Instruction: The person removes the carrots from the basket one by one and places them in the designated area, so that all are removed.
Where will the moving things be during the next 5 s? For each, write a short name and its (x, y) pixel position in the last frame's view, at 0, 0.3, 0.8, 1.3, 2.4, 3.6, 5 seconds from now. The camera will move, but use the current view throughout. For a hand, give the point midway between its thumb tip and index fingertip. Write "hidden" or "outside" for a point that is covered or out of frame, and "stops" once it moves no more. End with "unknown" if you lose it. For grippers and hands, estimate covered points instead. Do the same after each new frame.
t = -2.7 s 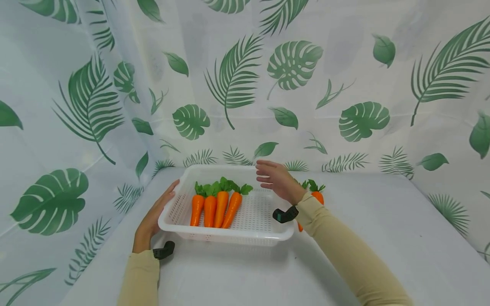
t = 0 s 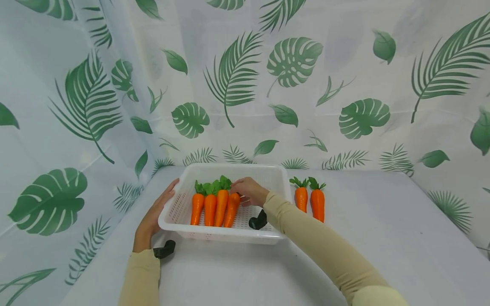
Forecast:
orange toy carrot with green leaves: (232, 207) (232, 207) (233, 209) (233, 209) (231, 205) (240, 185) (277, 181)
right hand: (239, 190) (238, 191) (238, 194) (238, 193) (237, 189) (247, 172) (285, 169)

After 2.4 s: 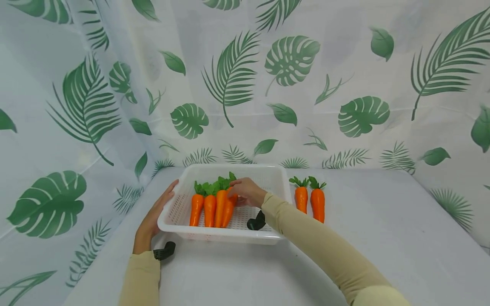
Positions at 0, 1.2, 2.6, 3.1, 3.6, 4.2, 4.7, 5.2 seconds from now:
orange toy carrot with green leaves: (230, 205) (238, 185) (276, 181) (289, 183) (306, 188) (324, 191) (334, 197) (339, 202)
right hand: (237, 189) (246, 172) (284, 169) (297, 171) (312, 174) (330, 177) (340, 182) (346, 187)

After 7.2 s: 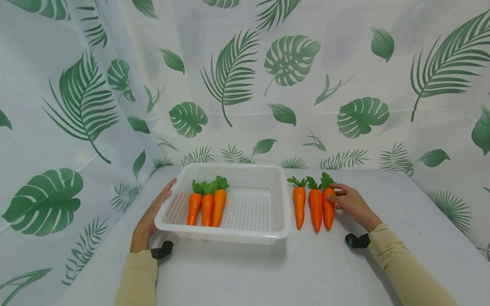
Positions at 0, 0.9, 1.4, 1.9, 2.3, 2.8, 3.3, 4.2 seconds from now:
right hand: (336, 191) (345, 181) (340, 166) (316, 153) (297, 149) (282, 149) (266, 152) (251, 158)

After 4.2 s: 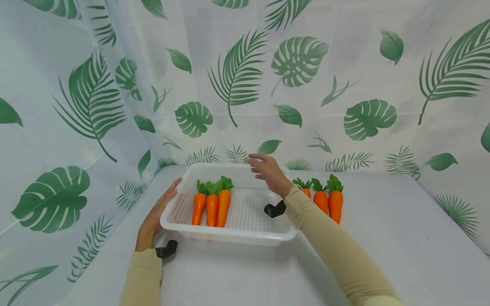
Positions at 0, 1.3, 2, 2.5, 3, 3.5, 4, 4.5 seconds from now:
right hand: (257, 159) (236, 177) (232, 185) (229, 189) stops

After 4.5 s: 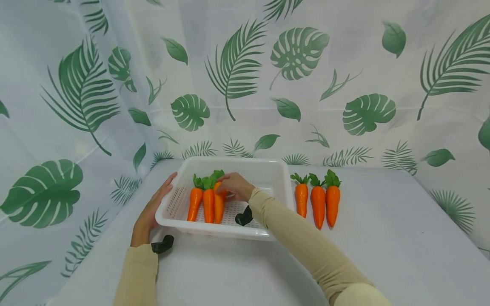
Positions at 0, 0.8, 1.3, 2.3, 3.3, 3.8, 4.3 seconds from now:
light orange toy carrot with green leaves: (219, 199) (216, 194) (220, 188) (234, 180) (259, 177) (274, 174) (291, 176)
right hand: (224, 186) (222, 179) (226, 174) (241, 166) (267, 162) (282, 159) (297, 162)

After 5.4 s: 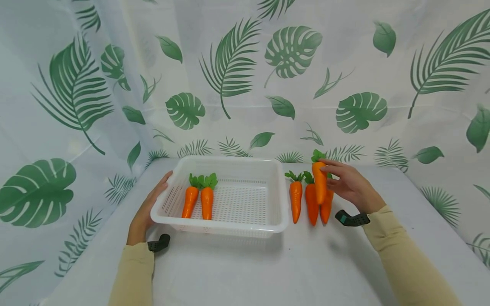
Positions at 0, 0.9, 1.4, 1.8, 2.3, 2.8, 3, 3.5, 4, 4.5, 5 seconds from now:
light orange toy carrot with green leaves: (320, 179) (339, 189) (343, 194) (341, 199) (340, 200) stops
right hand: (327, 163) (343, 172) (349, 178) (348, 182) (347, 184) (346, 184) (346, 185) (345, 185) (347, 184) (355, 176) (361, 165)

